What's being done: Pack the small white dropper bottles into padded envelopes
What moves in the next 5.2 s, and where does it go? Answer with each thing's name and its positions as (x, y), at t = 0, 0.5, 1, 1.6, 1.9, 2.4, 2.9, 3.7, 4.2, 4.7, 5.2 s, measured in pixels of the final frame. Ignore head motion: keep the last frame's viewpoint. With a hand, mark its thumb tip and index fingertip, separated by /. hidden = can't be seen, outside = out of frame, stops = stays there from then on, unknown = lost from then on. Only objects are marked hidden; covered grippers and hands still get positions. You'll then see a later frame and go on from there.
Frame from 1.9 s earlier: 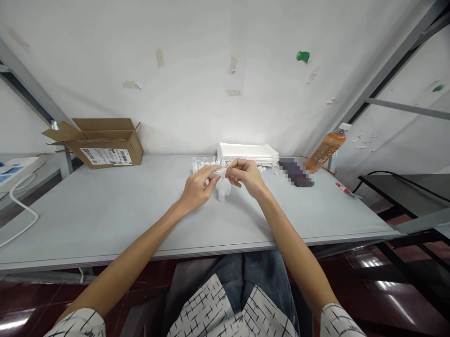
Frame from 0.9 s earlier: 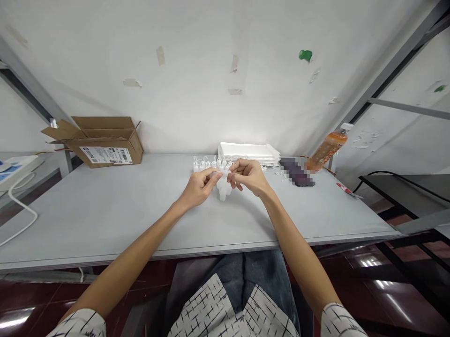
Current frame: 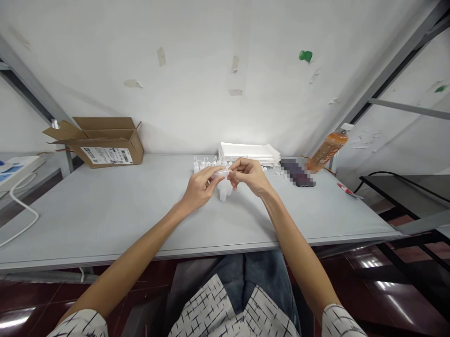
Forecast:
left hand: (223, 177)/(226, 170) (224, 177)/(224, 170) (224, 178)/(227, 170) (223, 178)/(228, 171) (223, 179)/(228, 171) (224, 178)/(225, 172) (222, 175)/(225, 180) (223, 177)/(225, 178) (219, 169)/(216, 186) (222, 177)/(227, 170) (221, 174)/(224, 170)

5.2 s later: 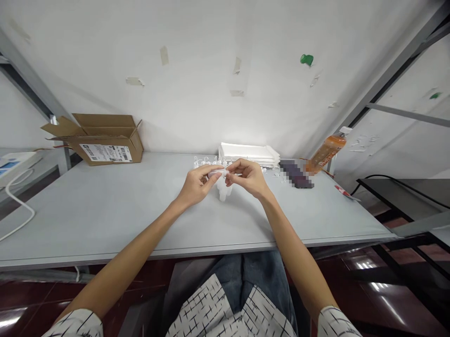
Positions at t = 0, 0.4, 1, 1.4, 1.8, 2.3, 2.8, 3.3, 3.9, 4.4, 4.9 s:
small white dropper bottle: (218, 173) (219, 174) (220, 172) (208, 161) (197, 166) (197, 165) (202, 166) (216, 173) (216, 175) stops
white dropper cap: hidden hidden hidden hidden hidden (261, 168) (262, 170) (245, 158) (224, 172) (225, 175) (227, 175)
left hand: (221, 174)/(225, 170) (223, 176)/(227, 171) (224, 176)/(226, 169) (208, 160)/(213, 158) (199, 154)/(202, 161) (214, 164)/(206, 166) (217, 166)/(207, 172) (215, 174)/(220, 177) (219, 178)/(221, 176) (221, 179)/(226, 178) (224, 180)/(229, 174)
right hand: (226, 177)/(230, 173) (227, 177)/(232, 175) (230, 168)/(229, 169) (252, 158)/(250, 162) (267, 169)/(264, 168) (264, 171)/(262, 167) (265, 172)/(261, 172) (251, 157)/(248, 159) (229, 170)/(227, 172) (229, 174)/(228, 177) (232, 173)/(231, 176)

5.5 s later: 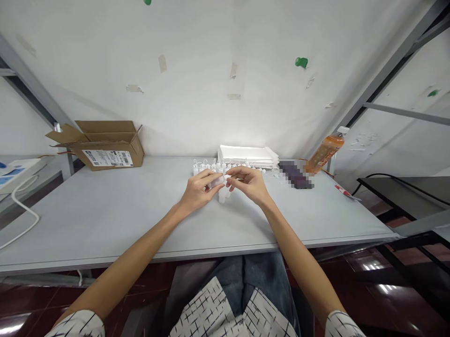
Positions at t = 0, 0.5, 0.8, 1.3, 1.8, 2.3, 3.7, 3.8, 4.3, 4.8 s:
left hand: (224, 184)/(225, 178) (222, 181)/(222, 177) (222, 182)/(223, 176) (220, 181)/(225, 175) (219, 182)/(225, 176) (214, 177)/(223, 172) (210, 180)/(222, 176) (211, 179)/(222, 175) stops
right hand: (227, 180)/(227, 176) (226, 182)/(224, 175) (226, 181)/(223, 176) (226, 179)/(223, 174) (225, 177)/(224, 180) (222, 179)/(220, 177) (224, 180)/(226, 192) (223, 182)/(223, 184) (220, 182)/(224, 188) (224, 177)/(227, 186)

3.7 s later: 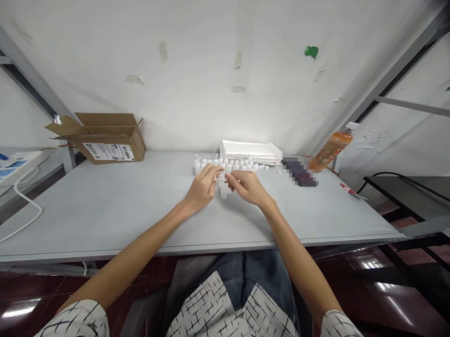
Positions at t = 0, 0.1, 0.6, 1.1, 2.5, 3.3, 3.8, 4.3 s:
left hand: (213, 176)/(225, 171) (213, 174)/(224, 170) (214, 175)/(225, 171) (216, 175)/(225, 176) (221, 170)/(223, 176) (219, 170)/(223, 177) (221, 177)/(224, 174) (221, 177)/(225, 175)
right hand: (227, 175)/(229, 187) (226, 178)/(225, 180) (223, 177)/(227, 184) (227, 173)/(230, 182) (221, 179)/(228, 188) (221, 180)/(226, 188) (224, 176)/(228, 174) (228, 175)/(225, 178)

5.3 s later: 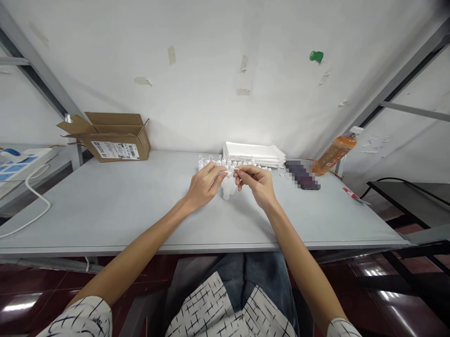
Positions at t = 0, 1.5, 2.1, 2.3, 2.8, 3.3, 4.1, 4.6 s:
small white dropper bottle: (224, 174) (232, 170) (272, 151) (284, 157) (268, 174) (262, 176) stops
white dropper cap: (231, 172) (233, 168) (276, 150) (289, 154) (265, 168) (259, 169) stops
left hand: (225, 173)/(227, 174) (226, 173)/(229, 174) (224, 173)/(226, 172) (231, 184)/(228, 179) (230, 192)/(219, 194) (229, 198)/(214, 201) (229, 194)/(215, 198) (228, 192)/(217, 197)
right hand: (238, 172)/(235, 172) (237, 172)/(236, 168) (285, 147)/(287, 148) (298, 148)/(299, 149) (270, 166)/(266, 166) (264, 169)/(260, 168) (293, 153)/(286, 163) (290, 168)/(289, 169)

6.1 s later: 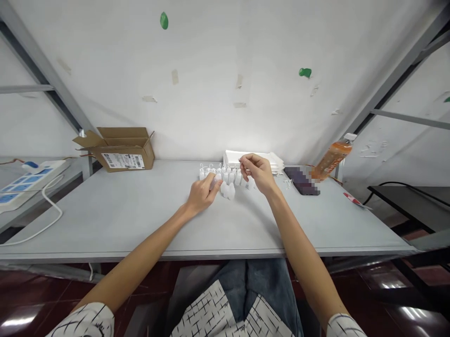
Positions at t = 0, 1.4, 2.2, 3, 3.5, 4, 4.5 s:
small white dropper bottle: (217, 179) (219, 185) stops
left hand: (219, 182)/(215, 186) (222, 185)/(226, 182) (223, 186)/(224, 177) (223, 185)/(227, 180) (224, 183)/(223, 184) (224, 180)/(222, 183) (229, 186)/(227, 180)
right hand: (241, 160)/(241, 164) (226, 184)/(224, 181) (228, 184)/(224, 184) (226, 185)/(223, 184) (226, 187)/(222, 185) (226, 189)/(223, 186) (229, 189)/(226, 187)

